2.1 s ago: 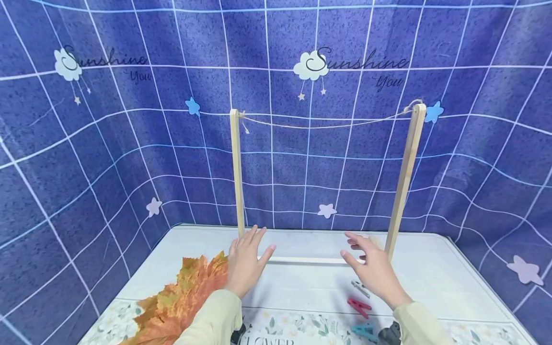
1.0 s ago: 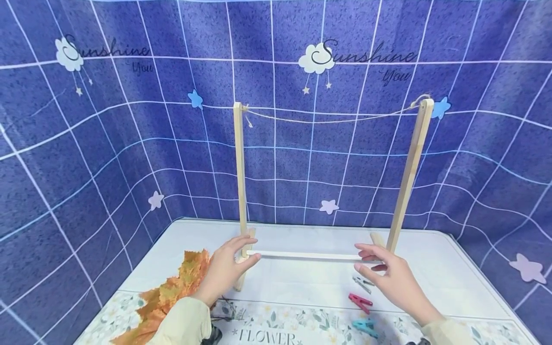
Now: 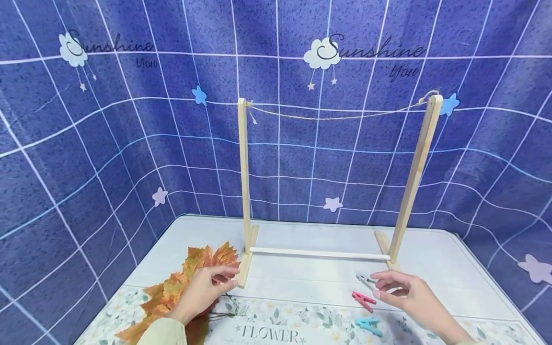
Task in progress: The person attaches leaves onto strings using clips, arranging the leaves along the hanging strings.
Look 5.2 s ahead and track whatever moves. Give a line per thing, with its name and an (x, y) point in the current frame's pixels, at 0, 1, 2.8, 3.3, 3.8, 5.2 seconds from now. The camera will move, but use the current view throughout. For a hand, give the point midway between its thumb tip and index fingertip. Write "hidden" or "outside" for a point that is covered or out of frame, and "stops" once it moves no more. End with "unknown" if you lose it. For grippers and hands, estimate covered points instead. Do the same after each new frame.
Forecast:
orange maple leaf: (166, 307) (166, 307) (169, 307) (170, 305) (180, 305) (202, 304)
turquoise clothespin: hidden hidden hidden (370, 334) (362, 315) (349, 266)
left hand: (234, 278) (227, 312) (222, 310) (221, 307) (222, 297) (229, 269)
right hand: (368, 285) (371, 336) unknown

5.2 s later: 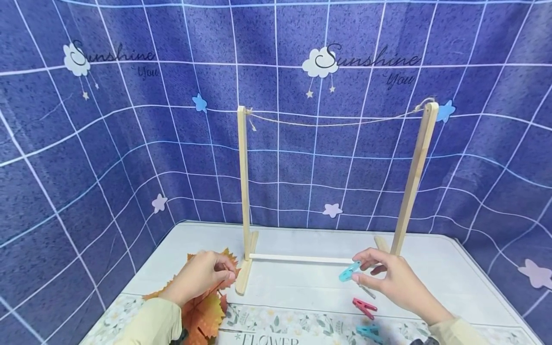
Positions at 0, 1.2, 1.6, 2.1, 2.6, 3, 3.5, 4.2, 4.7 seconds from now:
orange maple leaf: (202, 312) (239, 281) (258, 270) (270, 263) (276, 252) (280, 244) (282, 227) (288, 209) (290, 196)
turquoise clothespin: (349, 272) (353, 234) (350, 224) (346, 213) (342, 195) (334, 178) (327, 153) (313, 131) (303, 118)
left hand: (229, 276) (257, 231) (267, 224) (275, 217) (280, 205) (284, 193) (284, 178) (288, 160) (288, 147)
right hand: (347, 269) (348, 231) (346, 221) (342, 209) (338, 192) (330, 173) (322, 150) (307, 128) (298, 113)

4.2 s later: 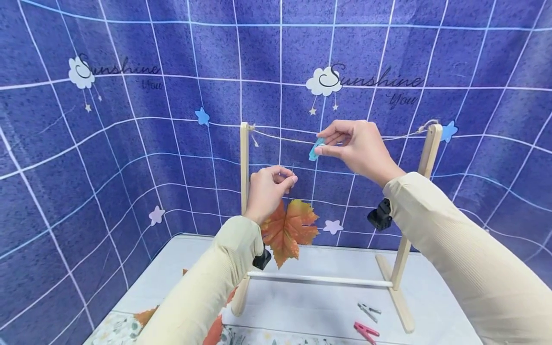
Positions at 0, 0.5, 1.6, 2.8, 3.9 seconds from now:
orange maple leaf: (289, 228) (291, 214) (293, 202) (292, 199) (294, 207)
turquoise clothespin: (317, 149) (307, 136) (298, 132) (296, 134) (296, 140)
left hand: (290, 177) (290, 163) (289, 151) (289, 151) (289, 159)
right hand: (310, 146) (302, 131) (293, 125) (291, 127) (296, 126)

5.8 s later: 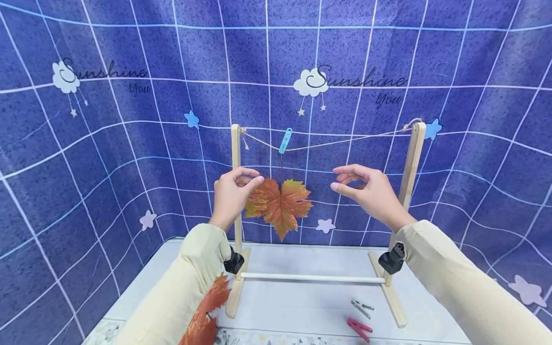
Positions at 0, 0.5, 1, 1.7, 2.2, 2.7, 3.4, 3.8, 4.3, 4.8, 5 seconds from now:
left hand: (255, 176) (252, 187) (248, 202) (233, 224) (224, 244) (224, 265) (229, 296) (230, 315) (229, 340) outside outside
right hand: (327, 178) (336, 193) (346, 211) (360, 238) (366, 256) (369, 276) (370, 303) (367, 315) (366, 330) outside outside

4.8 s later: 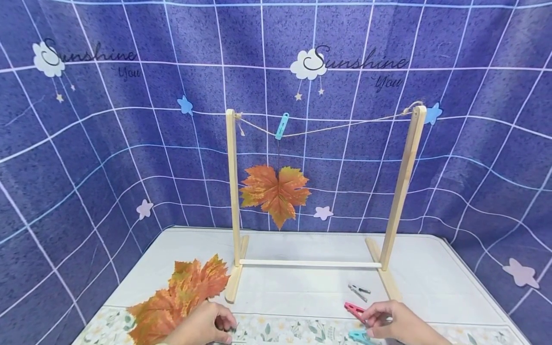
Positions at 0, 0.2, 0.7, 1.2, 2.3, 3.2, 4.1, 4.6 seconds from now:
orange maple leaf: (164, 316) (164, 316) (164, 316) (166, 317) (166, 313) (187, 315) (213, 313) (232, 307)
turquoise clothespin: (360, 336) (360, 336) (360, 336) (360, 336) (356, 306) (354, 279) (350, 253) (348, 240)
left hand: (227, 336) (227, 338) (224, 341) (223, 341) (228, 319) (234, 296) (252, 272) (260, 262)
right hand: (360, 327) (360, 331) (360, 340) (360, 341) (353, 309) (352, 275) (346, 249) (345, 235)

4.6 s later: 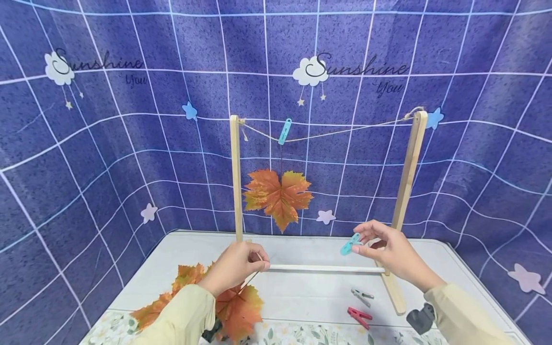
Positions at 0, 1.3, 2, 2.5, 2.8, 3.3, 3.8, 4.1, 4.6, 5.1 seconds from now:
orange maple leaf: (236, 310) (270, 276) (289, 267) (297, 256) (301, 249) (308, 236) (312, 225) (315, 217) (324, 207) (321, 198)
turquoise clothespin: (350, 244) (346, 220) (341, 208) (340, 188) (339, 179) (340, 166) (340, 150) (337, 141) (336, 131) (328, 127)
left hand: (263, 266) (279, 235) (292, 222) (299, 210) (304, 202) (310, 188) (312, 176) (315, 170) (318, 158) (316, 151)
right hand: (348, 240) (342, 217) (338, 207) (336, 186) (335, 176) (337, 161) (336, 144) (334, 135) (331, 125) (323, 121)

